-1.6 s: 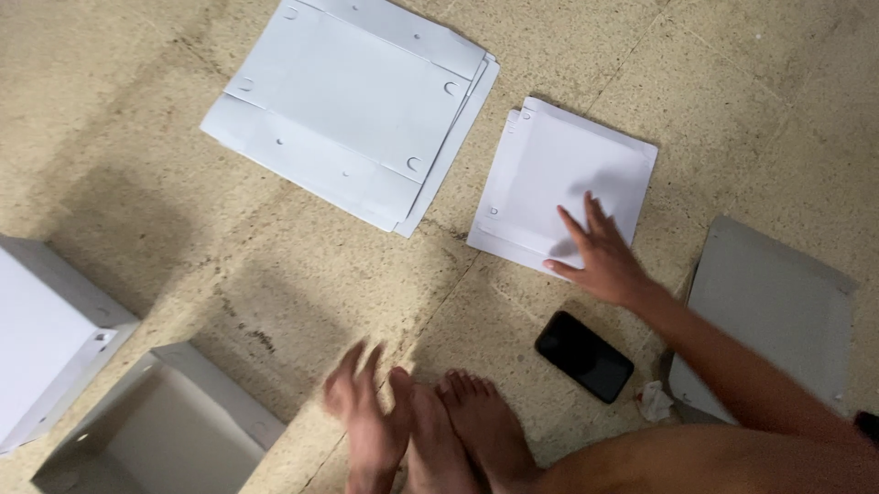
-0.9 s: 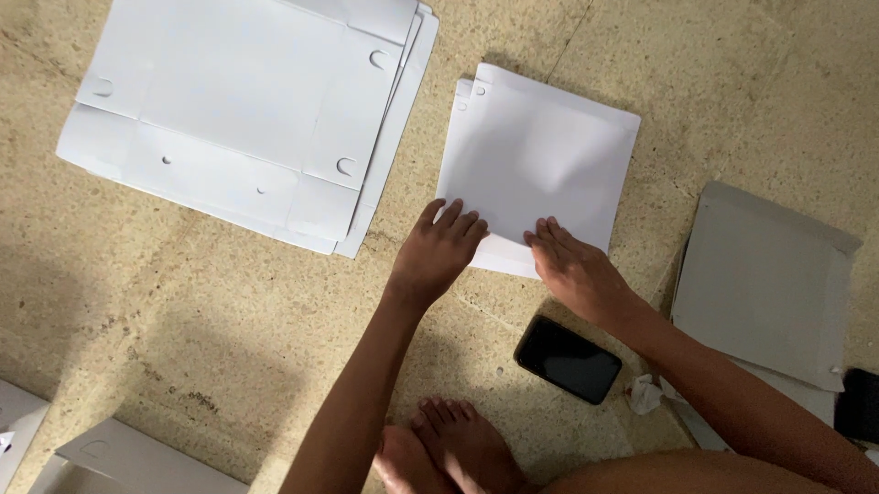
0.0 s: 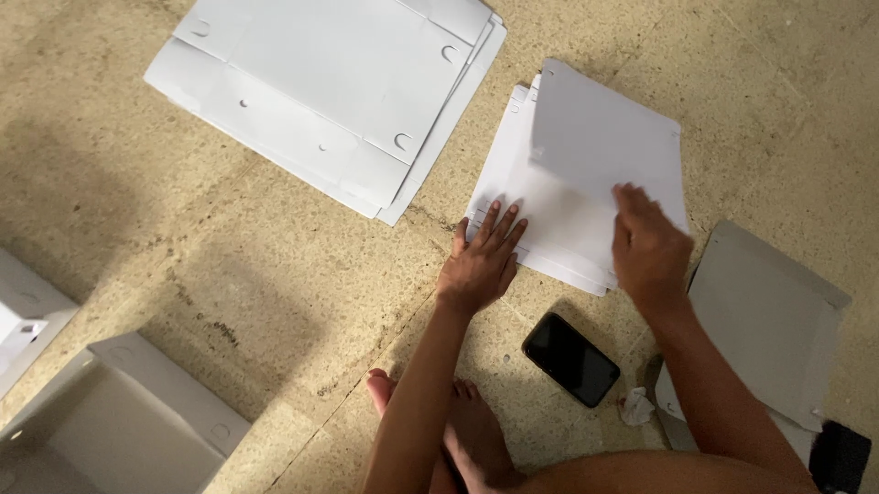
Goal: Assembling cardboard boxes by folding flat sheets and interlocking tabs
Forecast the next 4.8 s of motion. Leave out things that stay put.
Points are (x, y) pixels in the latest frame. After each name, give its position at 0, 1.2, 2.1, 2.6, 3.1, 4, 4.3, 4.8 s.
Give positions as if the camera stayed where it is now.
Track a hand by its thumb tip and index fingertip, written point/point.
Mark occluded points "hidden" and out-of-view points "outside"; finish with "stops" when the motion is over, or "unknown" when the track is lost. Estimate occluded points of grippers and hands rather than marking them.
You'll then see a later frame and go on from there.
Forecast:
white cardboard box lid: (608, 154) (349, 325) (298, 347) (342, 312) (328, 353) (300, 335) (279, 451) (296, 464)
left hand: (516, 258)/(528, 220) outside/(296, 493) outside/(221, 487) (290, 482)/(213, 492) (502, 364)/(499, 356) outside/(354, 470) outside outside
right hand: (628, 211)/(622, 187) (397, 309)/(395, 295) (406, 297)/(408, 269) (413, 315)/(423, 283) (408, 330)/(400, 305) (387, 309)/(377, 288) (349, 369)/(340, 322) (352, 315)/(335, 293)

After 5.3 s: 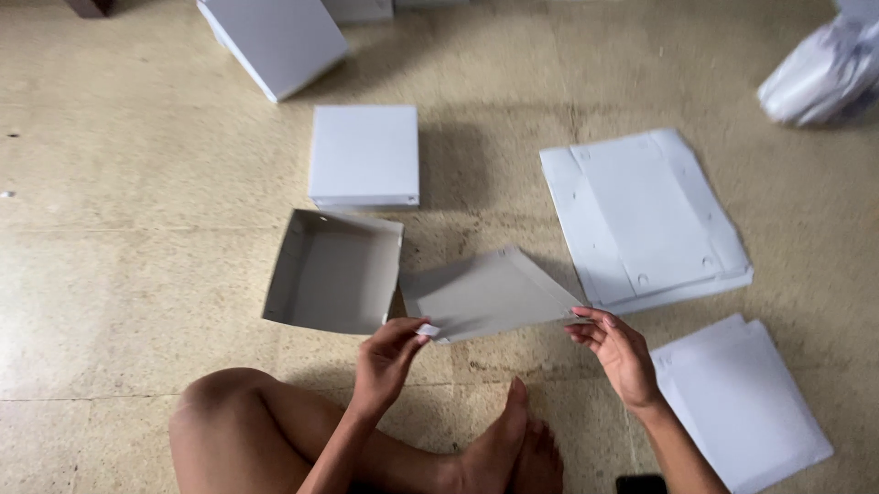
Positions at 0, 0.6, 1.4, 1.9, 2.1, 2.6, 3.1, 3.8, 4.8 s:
white cardboard box lid: (488, 296) (489, 309) (498, 296) (504, 294) (501, 293) (500, 292) (514, 302) (502, 288) (504, 298)
left hand: (425, 338)/(429, 327) (422, 368)/(456, 370) (442, 344)/(438, 331) (451, 353)/(439, 320) (447, 349)/(435, 319) (440, 336)/(434, 316) (478, 370)/(469, 347) (529, 380)/(533, 365) (525, 380)/(525, 361)
right hand: (603, 326)/(581, 314) (574, 369)/(560, 356) (546, 364)/(545, 355) (530, 376)/(546, 340) (529, 378)/(551, 333) (534, 374)/(555, 338) (587, 347)/(589, 337) (528, 366)/(531, 343) (533, 383)/(537, 381)

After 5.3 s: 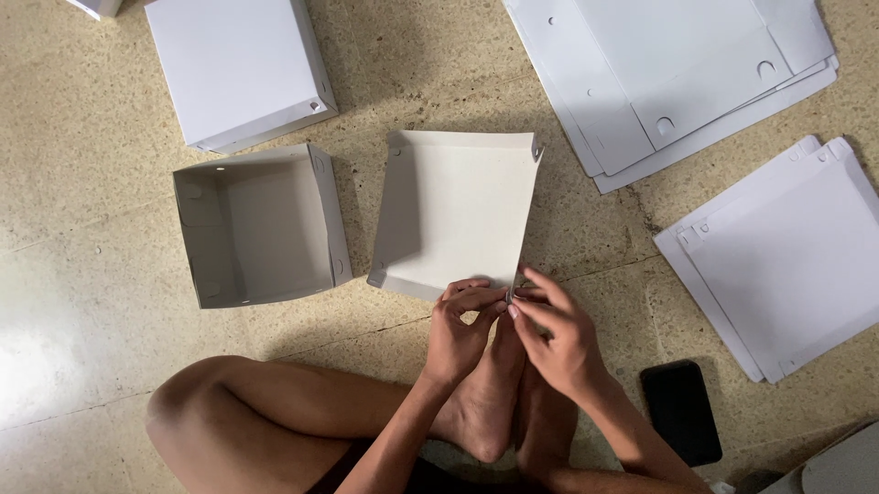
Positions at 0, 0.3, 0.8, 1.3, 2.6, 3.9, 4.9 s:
white cardboard box lid: (456, 215) (452, 228) (450, 282) (453, 294) (453, 300) (471, 256) (484, 344)
left hand: (503, 302)/(508, 291) (502, 316)/(512, 304) (524, 244)/(512, 237) (519, 274)/(523, 269) (524, 279)/(525, 276) (538, 343)/(554, 333) (384, 263)/(406, 274)
right hand: (514, 313)/(512, 306) (517, 318)/(517, 301) (535, 284)/(548, 253) (537, 275)/(542, 271) (533, 284)/(538, 284) (583, 281)/(572, 236) (573, 262)/(552, 254)

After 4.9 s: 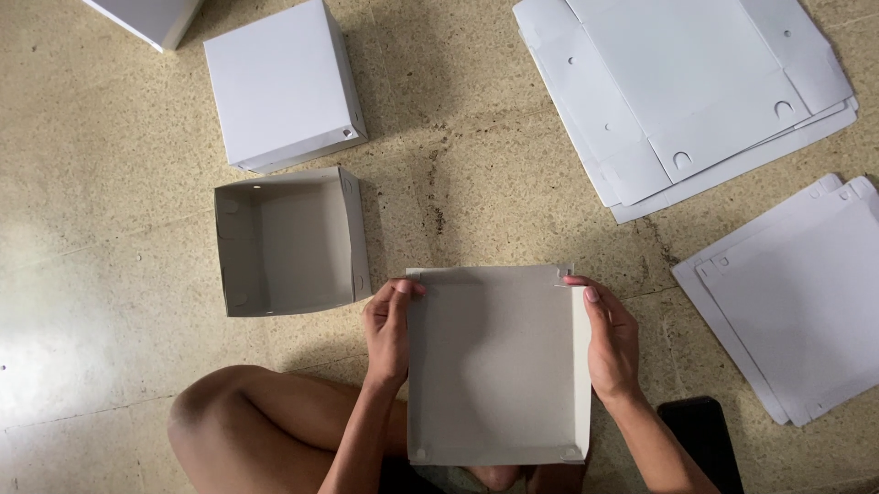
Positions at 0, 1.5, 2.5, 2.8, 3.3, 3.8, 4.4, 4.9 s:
white cardboard box lid: (497, 365) (466, 267) (460, 268) (442, 280) (451, 286) (445, 284) (481, 332) (478, 341)
left hand: (402, 281)/(423, 292) (528, 351)/(539, 327) (522, 347)/(526, 340) (514, 338)/(521, 327) (523, 348)/(530, 339) (517, 341)/(525, 333) (515, 338)/(516, 317) (525, 287)/(528, 282)
right hand: (588, 287)/(568, 279) (538, 341)/(535, 339) (531, 344)/(528, 338) (526, 355)/(521, 327) (536, 343)/(532, 339) (532, 365)/(522, 341) (545, 311)/(554, 280) (542, 322)/(541, 295)

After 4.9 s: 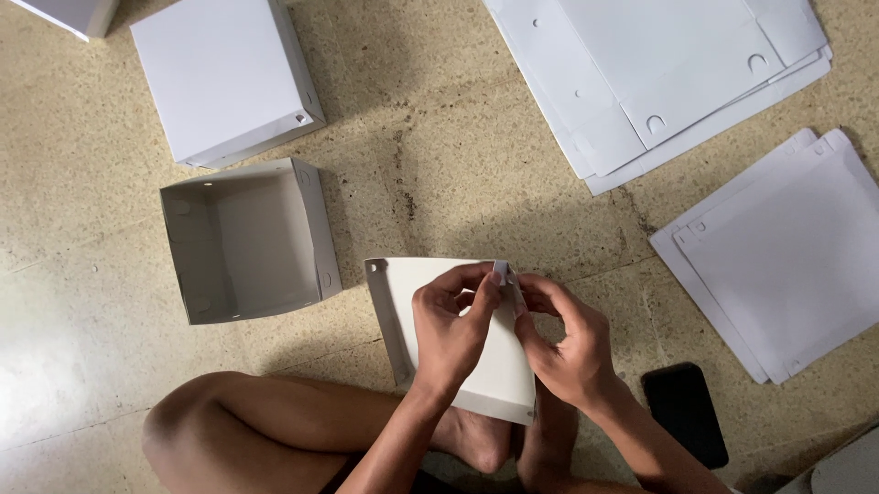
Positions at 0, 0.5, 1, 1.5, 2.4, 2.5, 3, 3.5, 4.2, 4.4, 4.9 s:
white cardboard box lid: (453, 333) (455, 341) (456, 340) (454, 342) (444, 246) (473, 219) (466, 212) (462, 215) (457, 217) (471, 238) (456, 338)
left hand: (497, 274)/(500, 268) (511, 292)/(509, 286) (507, 293)/(510, 287) (503, 294)/(502, 287) (521, 325)/(520, 312) (516, 330)/(516, 302) (405, 294)/(404, 278) (409, 285)/(403, 285) (407, 284)/(388, 257) (355, 290)/(387, 276) (347, 266)/(372, 238)
right hand: (517, 308)/(515, 281) (521, 290)/(522, 288) (520, 291)/(524, 287) (508, 314)/(506, 296) (529, 328)/(532, 297) (529, 314)/(532, 293) (521, 293)/(520, 281) (519, 287)/(520, 281) (533, 276)/(537, 252) (551, 279)/(559, 239) (582, 286)/(548, 263)

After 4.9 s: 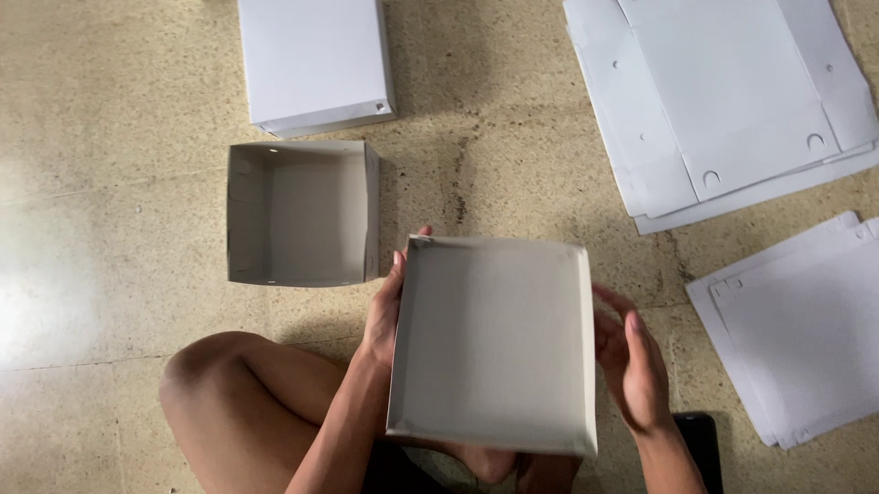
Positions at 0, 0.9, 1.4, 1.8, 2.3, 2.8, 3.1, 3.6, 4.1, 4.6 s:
white cardboard box lid: (494, 343) (518, 391) (566, 351) (625, 258) (624, 219) (565, 55) (478, 168) (469, 186) (473, 163) (470, 216)
deep cardboard box base with grey interior: (302, 213) (302, 213) (302, 213) (399, 242) (430, 234) (465, 215) (476, 229) (484, 245) (482, 224) (473, 241)
left hand: (402, 253)/(428, 232) (441, 287)/(457, 285) (391, 270)/(359, 237) (451, 330)/(462, 289) (388, 303)/(340, 270) (442, 295)/(382, 240) (449, 293)/(394, 231) (456, 295)/(408, 235) (451, 291)/(397, 223) (437, 285)/(379, 234)
right hand: (630, 317)/(595, 289) (622, 295)/(582, 296) (682, 306)/(655, 308) (736, 334)/(716, 294) (735, 292)/(726, 253) (666, 152)/(674, 99) (585, 213)/(560, 182) (570, 240)/(548, 217) (567, 181)/(551, 153) (541, 304)/(515, 292)

